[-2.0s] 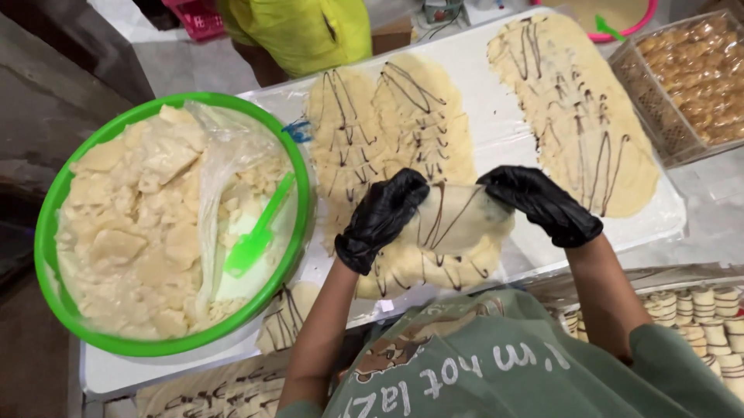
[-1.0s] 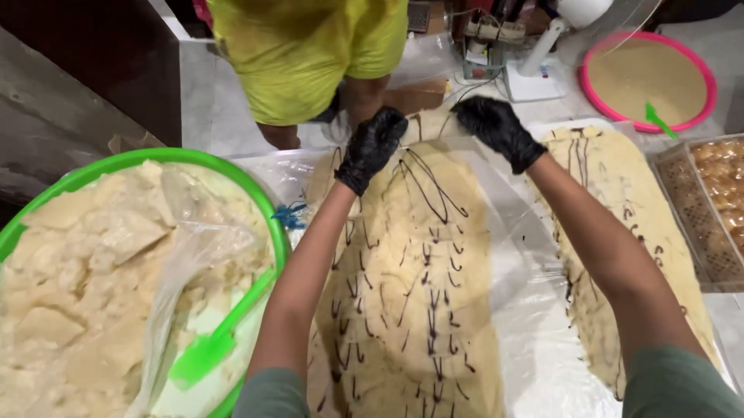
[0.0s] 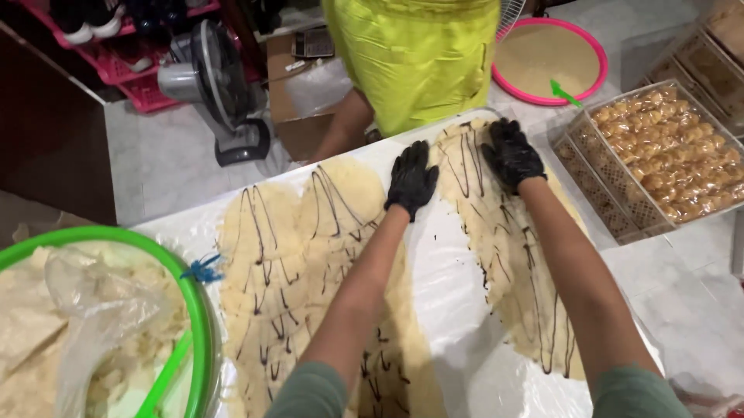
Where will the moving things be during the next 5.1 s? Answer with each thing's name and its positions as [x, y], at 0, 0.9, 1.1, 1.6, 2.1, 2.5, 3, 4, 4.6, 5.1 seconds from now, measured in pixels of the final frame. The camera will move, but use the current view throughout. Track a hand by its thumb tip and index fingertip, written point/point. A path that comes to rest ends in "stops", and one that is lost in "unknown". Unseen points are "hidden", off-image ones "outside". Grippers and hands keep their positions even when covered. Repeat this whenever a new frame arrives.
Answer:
chocolate-striped dough sheet: [467, 163] [469, 162] [469, 162] [469, 163] [470, 160] [476, 162] [516, 267] outside outside outside
left hand: [437, 167]/[429, 141] [442, 173]/[442, 152] [442, 173]/[442, 153] [442, 172]/[442, 153] [435, 158]/[433, 141] [457, 155]/[461, 140] [484, 266]/[500, 248] outside [426, 416]/[448, 413] [529, 322]/[532, 299]
right hand: [479, 147]/[490, 122] [462, 133]/[469, 119] [464, 139]/[464, 124] [477, 150]/[474, 137] [469, 129]/[474, 124] [483, 143]/[477, 137] [569, 265]/[536, 244] outside/[506, 409] outside [571, 323]/[576, 289]

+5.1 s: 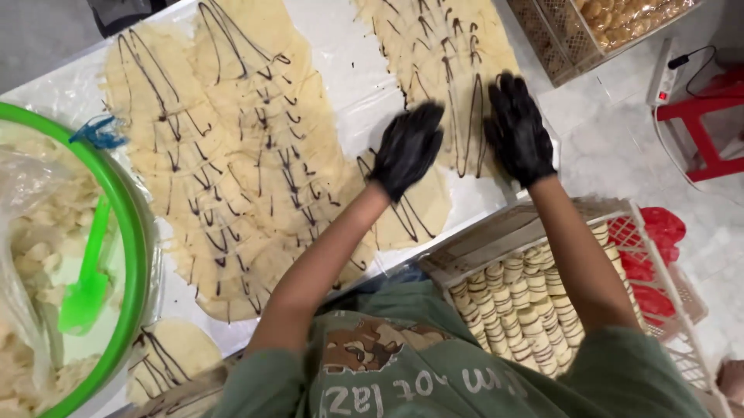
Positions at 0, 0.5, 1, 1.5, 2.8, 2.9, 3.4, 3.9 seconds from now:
chocolate-striped dough sheet: [467, 128] [467, 128] [467, 119] [475, 134] [490, 186] [493, 211] [404, 144] [373, 181]
left hand: [444, 134]/[444, 109] [461, 93]/[453, 64] [451, 89]/[447, 65] [434, 124]/[461, 117] [463, 189]/[452, 198] [455, 205]/[465, 203] [371, 167]/[380, 151] [373, 232]/[382, 206]
right hand: [483, 129]/[488, 94] [490, 83]/[501, 64] [484, 86]/[486, 65] [483, 141]/[482, 118] [534, 181]/[525, 178] [559, 189]/[540, 183] [438, 110]/[430, 108] [460, 197]/[444, 186]

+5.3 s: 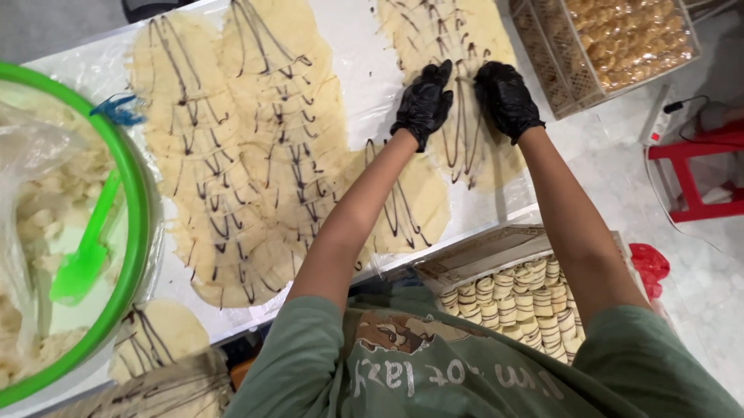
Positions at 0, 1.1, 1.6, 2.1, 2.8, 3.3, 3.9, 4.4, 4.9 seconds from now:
chocolate-striped dough sheet: [467, 134] [486, 228] [390, 132] [387, 155] [387, 155] [387, 155] [387, 155] hidden hidden
chocolate-striped dough sheet: hidden [468, 114] [468, 114] [468, 114] [474, 117] [472, 112] [485, 202] [414, 148] [405, 167]
left hand: [452, 92]/[454, 58] [450, 234]/[461, 214] [357, 152]/[363, 128] [368, 194]/[377, 171] [456, 73]/[450, 46] [452, 79]/[459, 63] [452, 214]/[464, 209] [360, 117]/[373, 111] [372, 208]/[376, 182]
right hand: [474, 79]/[474, 74] [526, 225]/[522, 203] [446, 91]/[428, 93] [457, 179]/[446, 168] [470, 59]/[472, 38] [478, 83]/[474, 63] [510, 218]/[509, 204] [462, 97]/[450, 91] [450, 176]/[436, 162]

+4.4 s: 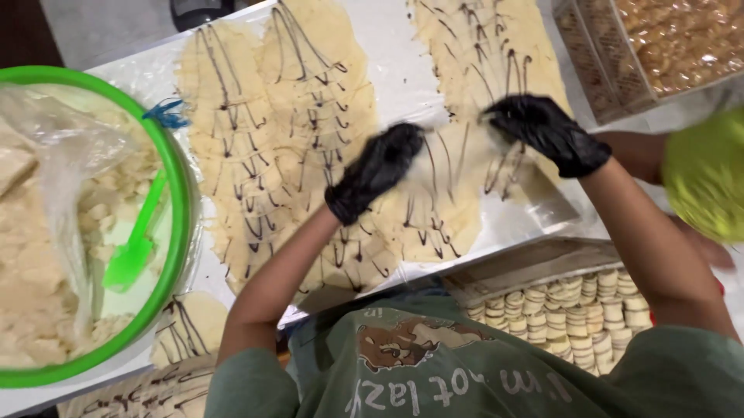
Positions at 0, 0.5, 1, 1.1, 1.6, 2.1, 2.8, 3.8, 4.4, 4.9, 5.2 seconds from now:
chocolate-striped dough sheet: [453, 160] [444, 180] [444, 180] [444, 180] [444, 180] [444, 180] [444, 180] hidden hidden hidden hidden
chocolate-striped dough sheet: [518, 108] [518, 108] [518, 108] [518, 108] [511, 108] [515, 103] [541, 215] [432, 156] stops
left hand: [399, 128]/[413, 122] [407, 219]/[413, 194] [501, 87]/[500, 57] [498, 97]/[499, 70] [496, 79]/[487, 48] [497, 82]/[503, 65] [496, 230]/[512, 215] [396, 186]/[395, 175] [484, 75]/[488, 49] [482, 60]/[485, 41] [491, 77]/[496, 68]
right hand: [506, 110]/[494, 104] [490, 191]/[475, 176] [512, 76]/[516, 44] [518, 78]/[519, 48] [510, 52]/[515, 43] [534, 76]/[529, 64] [591, 226]/[569, 206] [487, 187]/[488, 181] [501, 52]/[499, 32] [496, 56]/[501, 30] [511, 61]/[508, 40]

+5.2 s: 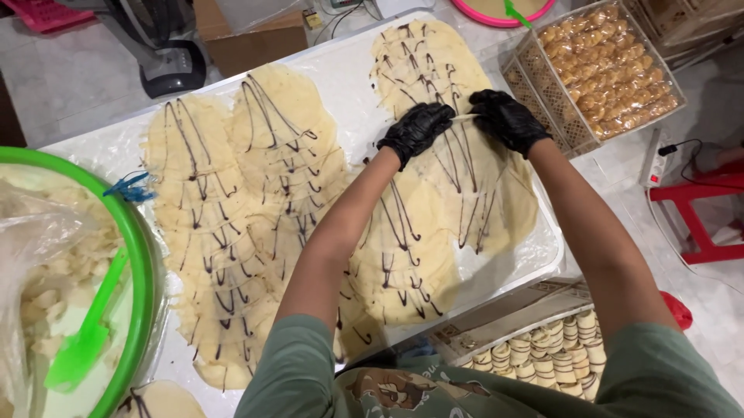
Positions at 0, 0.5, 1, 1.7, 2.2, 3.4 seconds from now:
chocolate-striped dough sheet: [462, 139] [501, 180] [532, 172] [381, 161] [402, 178] [402, 178]
left hand: [455, 132]/[459, 124] [475, 160]/[489, 153] [488, 147]/[503, 138] [374, 185]/[376, 183] [422, 134]/[424, 112] [439, 102]/[438, 77]
right hand: [471, 119]/[467, 101] [531, 194]/[527, 176] [572, 154]/[556, 133] [414, 171]/[402, 161] [465, 121]/[461, 94] [455, 109]/[449, 91]

